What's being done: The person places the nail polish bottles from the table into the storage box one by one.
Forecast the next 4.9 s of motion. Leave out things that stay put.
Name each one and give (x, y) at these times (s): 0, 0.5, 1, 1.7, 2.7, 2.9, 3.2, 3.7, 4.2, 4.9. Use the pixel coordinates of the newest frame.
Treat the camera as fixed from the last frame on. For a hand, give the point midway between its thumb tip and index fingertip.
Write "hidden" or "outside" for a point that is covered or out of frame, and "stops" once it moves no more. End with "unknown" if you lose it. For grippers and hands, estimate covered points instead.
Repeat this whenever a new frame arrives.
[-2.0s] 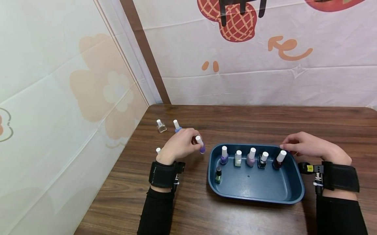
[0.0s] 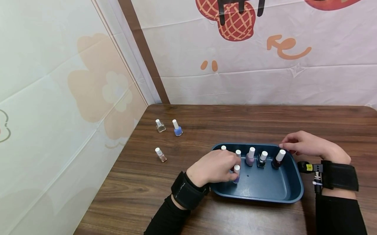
left hand: (227, 173) (224, 176) (224, 177) (225, 178) (228, 173) (217, 160) (177, 139) (150, 144) (153, 151) (154, 154)

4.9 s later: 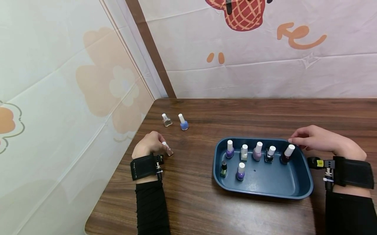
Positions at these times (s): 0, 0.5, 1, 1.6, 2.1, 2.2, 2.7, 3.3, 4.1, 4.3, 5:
pale pink nail polish bottle with white cap: (167, 149) (168, 146) (171, 141) (185, 135) (200, 137) (204, 138) (223, 145) (240, 153) (257, 166) (259, 168) (259, 172)
left hand: (159, 149) (159, 145) (163, 140) (177, 134) (192, 135) (196, 136) (214, 144) (232, 152) (250, 163) (252, 166) (252, 171)

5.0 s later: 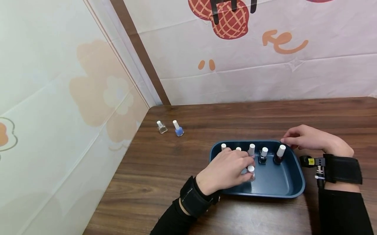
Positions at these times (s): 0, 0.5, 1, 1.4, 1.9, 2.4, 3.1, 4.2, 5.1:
left hand: (245, 173) (241, 172) (245, 173) (249, 174) (251, 174) (251, 172) (160, 107) (149, 122) (157, 125)
right hand: (273, 142) (274, 142) (277, 141) (278, 140) (280, 139) (280, 139) (284, 137) stops

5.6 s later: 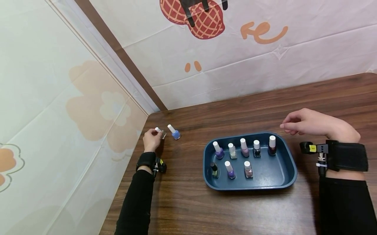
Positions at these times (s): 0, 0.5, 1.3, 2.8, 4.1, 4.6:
clear grey nail polish bottle with white cap: (161, 133) (160, 134) (160, 135) (176, 130) (228, 149) (256, 160)
left hand: (152, 131) (153, 132) (152, 133) (167, 128) (216, 148) (242, 158)

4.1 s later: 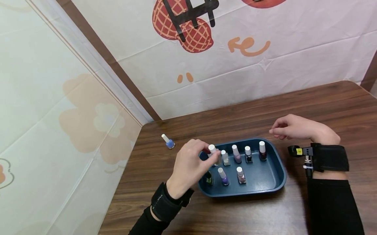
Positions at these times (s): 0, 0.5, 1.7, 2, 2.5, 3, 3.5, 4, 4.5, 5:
clear grey nail polish bottle with white cap: (215, 155) (240, 164) (258, 169) (257, 169) (257, 172) stops
left hand: (207, 153) (231, 162) (251, 166) (250, 167) (249, 169) (249, 170) (250, 170) (250, 169) (251, 170) (241, 165)

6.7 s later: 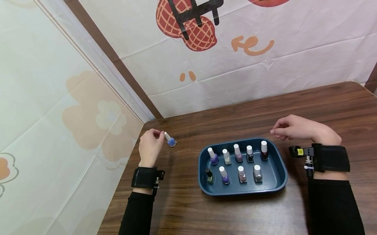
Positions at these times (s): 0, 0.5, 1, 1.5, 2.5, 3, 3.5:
left hand: (155, 133) (155, 135) (158, 137) (160, 139) stops

